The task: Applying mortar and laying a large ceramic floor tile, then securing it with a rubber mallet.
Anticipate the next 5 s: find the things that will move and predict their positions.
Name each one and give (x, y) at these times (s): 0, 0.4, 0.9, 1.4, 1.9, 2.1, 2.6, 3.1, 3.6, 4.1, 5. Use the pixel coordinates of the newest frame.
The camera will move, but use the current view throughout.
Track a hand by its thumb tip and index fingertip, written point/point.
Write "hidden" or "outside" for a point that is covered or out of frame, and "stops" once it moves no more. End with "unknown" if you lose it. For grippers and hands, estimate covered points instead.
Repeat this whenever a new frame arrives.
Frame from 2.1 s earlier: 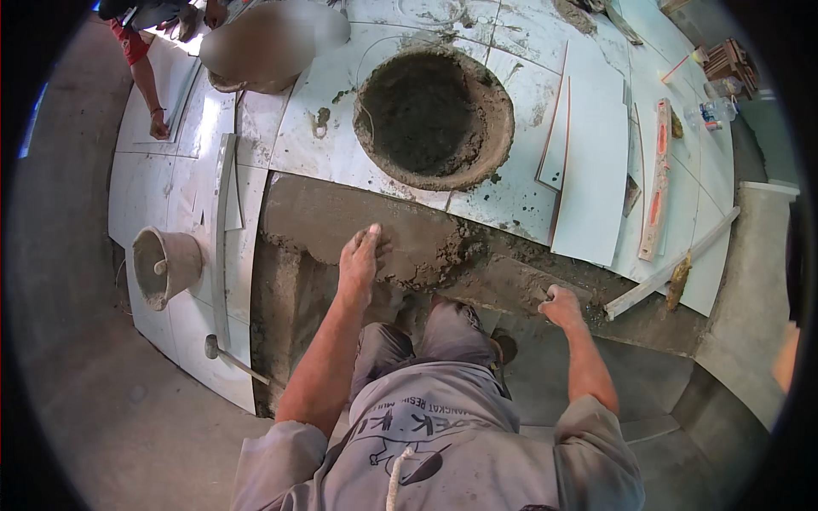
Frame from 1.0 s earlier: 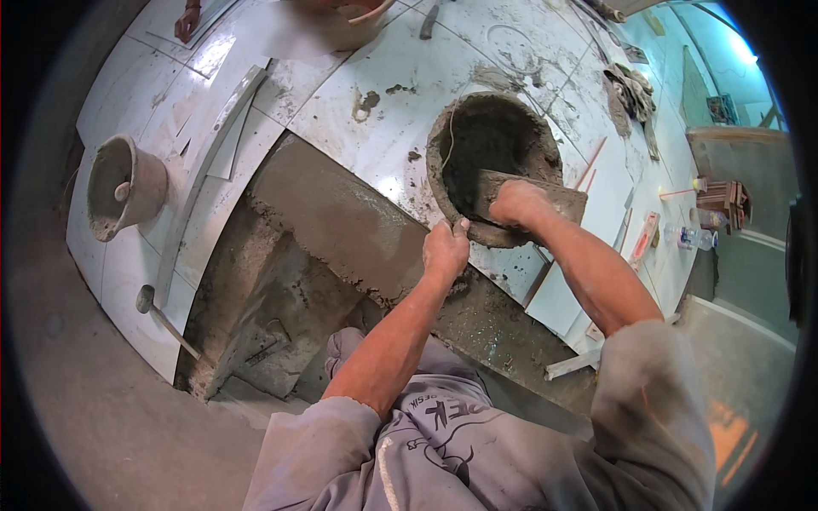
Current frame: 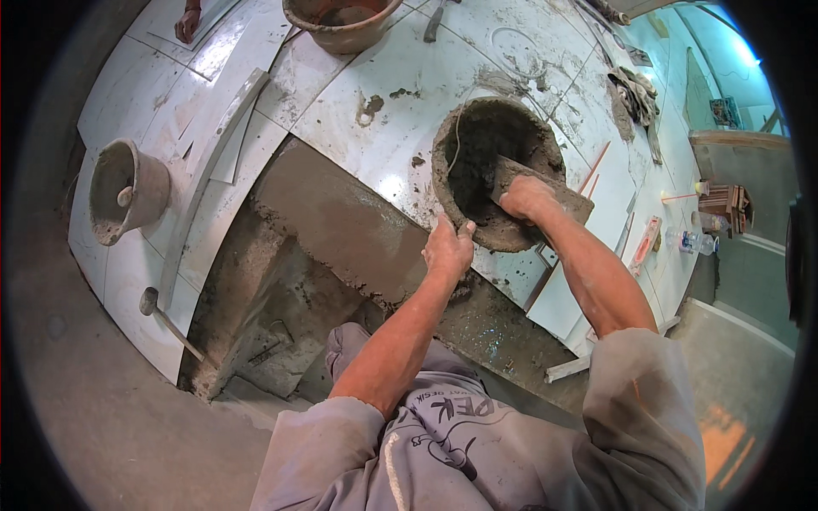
rectangular plastering float: (543, 194) (529, 197) (503, 246) (282, 321) (251, 224) (263, 222) (250, 217) (251, 232) (270, 239) (273, 234) (261, 234)
left hand: (470, 226)/(449, 224) (472, 225)/(452, 220) (437, 212)/(411, 210) (258, 252)/(275, 249) (253, 217)/(283, 224) (251, 219)/(271, 212) (253, 219)/(269, 212) (253, 224)/(271, 216) (245, 223)/(263, 216) unknown
right hand: (510, 202)/(515, 198) (503, 211)/(516, 207) (531, 223)/(544, 234) (370, 271)/(386, 275) (312, 236)/(328, 227) (327, 226)/(345, 219) (318, 234)/(333, 221) (306, 229)/(327, 224) (327, 238)/(347, 235) (333, 238)/(354, 236) (308, 224)/(329, 220)

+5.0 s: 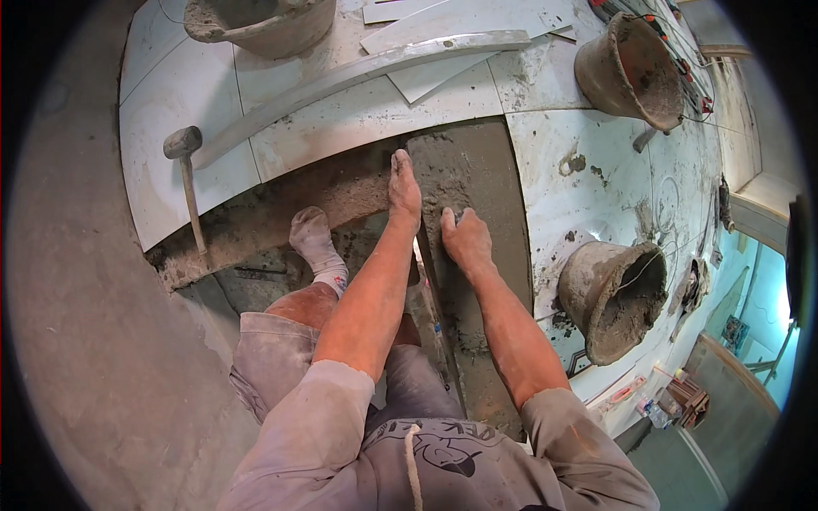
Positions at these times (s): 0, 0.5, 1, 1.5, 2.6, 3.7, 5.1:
rectangular plastering float: (447, 207) (450, 211) (461, 234) (568, 310) (614, 344) stops
pointed trowel with wooden handle: (276, 5) (276, 5) (276, 5) (276, 5) (276, 5) outside outside
right hand: (446, 209)/(462, 219) (458, 221)/(469, 232) (462, 240)/(476, 244) (564, 345)/(562, 344) (525, 104)/(535, 119) outside (305, 15)/(315, 21)

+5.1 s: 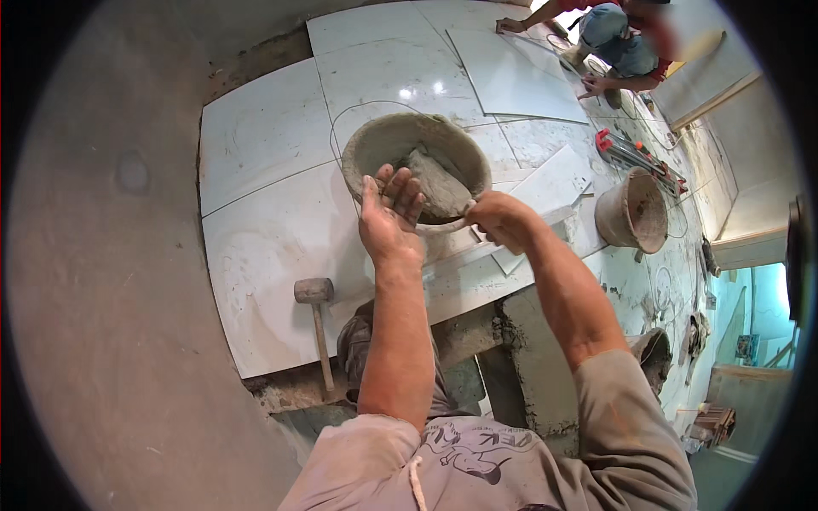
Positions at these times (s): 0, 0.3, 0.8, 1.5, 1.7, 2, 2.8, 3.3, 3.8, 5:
pointed trowel with wooden handle: (445, 189) (467, 180) (552, 337) (545, 329) (552, 324) (540, 350) (556, 398) (562, 392) (561, 418) (554, 390)
left hand: (362, 182)/(384, 171) (382, 231)/(407, 218) (463, 286)/(478, 274) (552, 344)/(540, 335) (554, 338)/(540, 326) (561, 332)/(547, 321) (564, 351)/(551, 339) (569, 349)/(556, 336) (573, 348)/(561, 334) (565, 339)/(549, 320)
right hand: (473, 221)/(480, 228) (483, 215)/(483, 219) (549, 370)/(548, 366) (540, 354)/(541, 352) (547, 352)/(547, 351) (543, 380)/(545, 376) (551, 427)/(552, 424) (554, 421)/(553, 422) (556, 445)/(556, 448) (549, 423)/(550, 423)

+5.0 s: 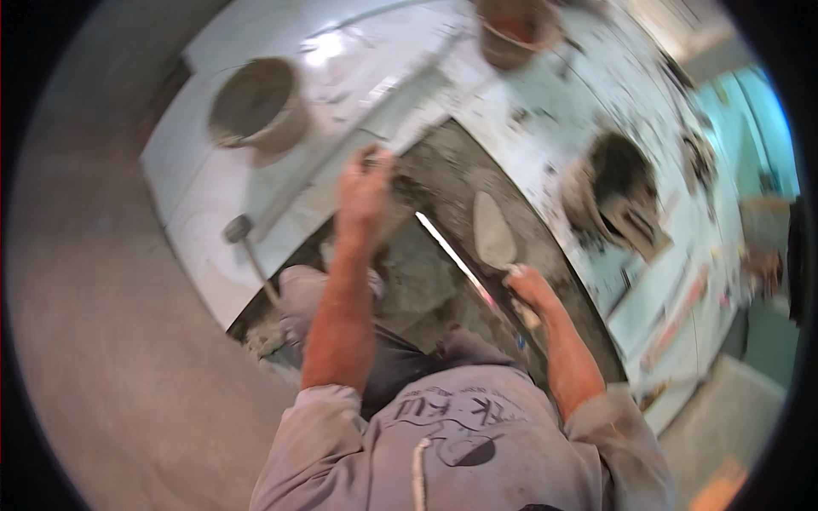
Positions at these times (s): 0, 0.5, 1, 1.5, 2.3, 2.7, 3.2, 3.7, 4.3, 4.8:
pointed trowel with wooden handle: (496, 239) (338, 74) (276, 92) (273, 121) (450, 185) (525, 299) (500, 258) (513, 281) (535, 286) (524, 256)
left hand: (388, 154)/(378, 148) (271, 111)/(277, 111) (206, 130)/(217, 126) (204, 129)/(216, 124) (222, 131)/(240, 127) (395, 155)/(398, 157) (426, 165)/(428, 167) (432, 163)/(433, 164) (437, 166)/(436, 167) (425, 160)/(427, 160)
right hand: (511, 282)/(514, 282) (395, 99)/(405, 86) (289, 88)/(292, 84) (291, 108)/(300, 104) (481, 229)/(487, 226) (520, 336)/(523, 337) (503, 296)/(506, 298) (516, 319)/(520, 321) (529, 318)/(529, 321) (520, 289)/(523, 292)

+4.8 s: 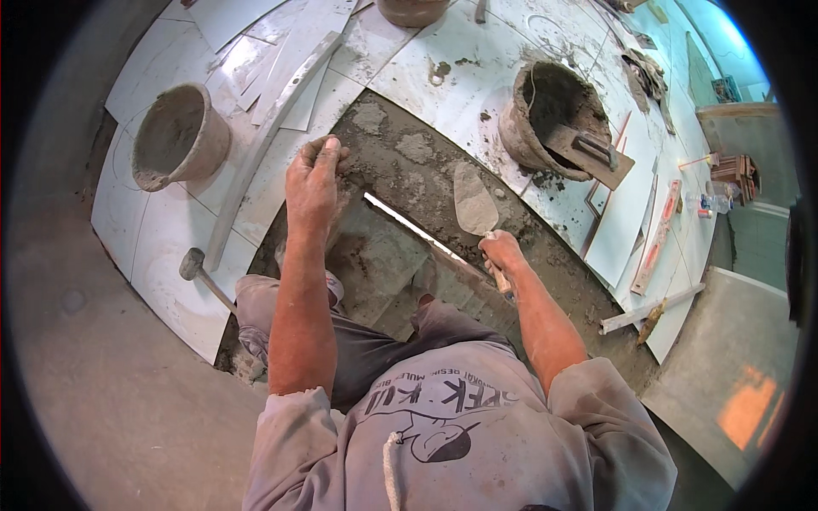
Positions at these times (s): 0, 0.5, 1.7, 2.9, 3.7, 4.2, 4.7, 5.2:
pointed trowel with wooden handle: (477, 208) (426, 161) (394, 181) (495, 241) (514, 235) (518, 238) (514, 234) (517, 223)
left hand: (331, 140)/(336, 139) (303, 150)/(306, 146) (307, 158)/(305, 154) (335, 156)/(333, 151) (351, 151)/(347, 147) stops
right hand: (482, 244)/(486, 246) (440, 186)/(444, 186) (416, 209)/(419, 205) (500, 274)/(502, 276) (513, 266)/(514, 270) (516, 268)/(517, 272) (511, 263)/(512, 267) (518, 261)/(523, 261)

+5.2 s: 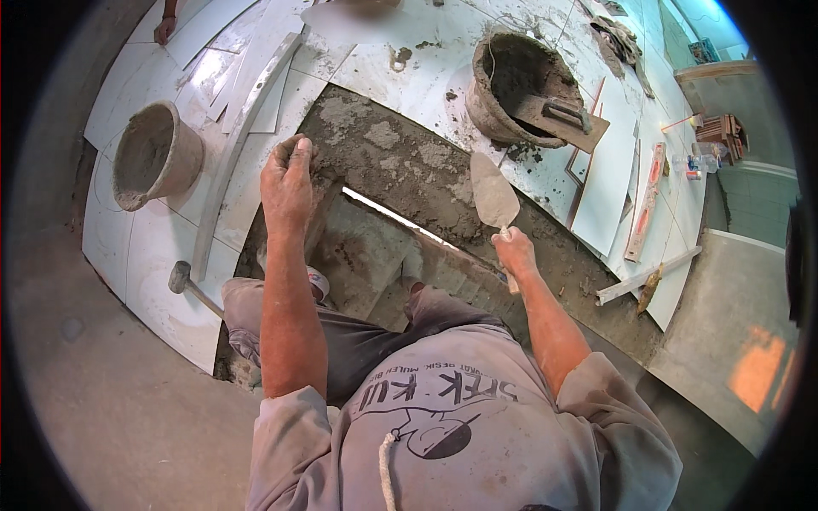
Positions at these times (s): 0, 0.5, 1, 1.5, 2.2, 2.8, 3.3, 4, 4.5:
pointed trowel with wooden handle: (495, 198) (487, 212) (482, 198) (490, 188) (198, 89) (157, 150) stops
left hand: (302, 141)/(306, 142) (301, 142)/(303, 143) (321, 156)/(321, 162) (306, 143)/(286, 137) (264, 140)/(258, 138) (266, 127)/(263, 121) (320, 148)/(318, 150) (429, 173)/(416, 178) (423, 196)/(408, 193)
right hand: (500, 237)/(505, 236) (499, 260)/(508, 252) (493, 247)/(501, 240) (497, 242)/(506, 235) (218, 123)/(237, 118) (240, 104)/(252, 101) (490, 231)/(488, 238) (561, 231)/(549, 233) (570, 228)/(558, 226)

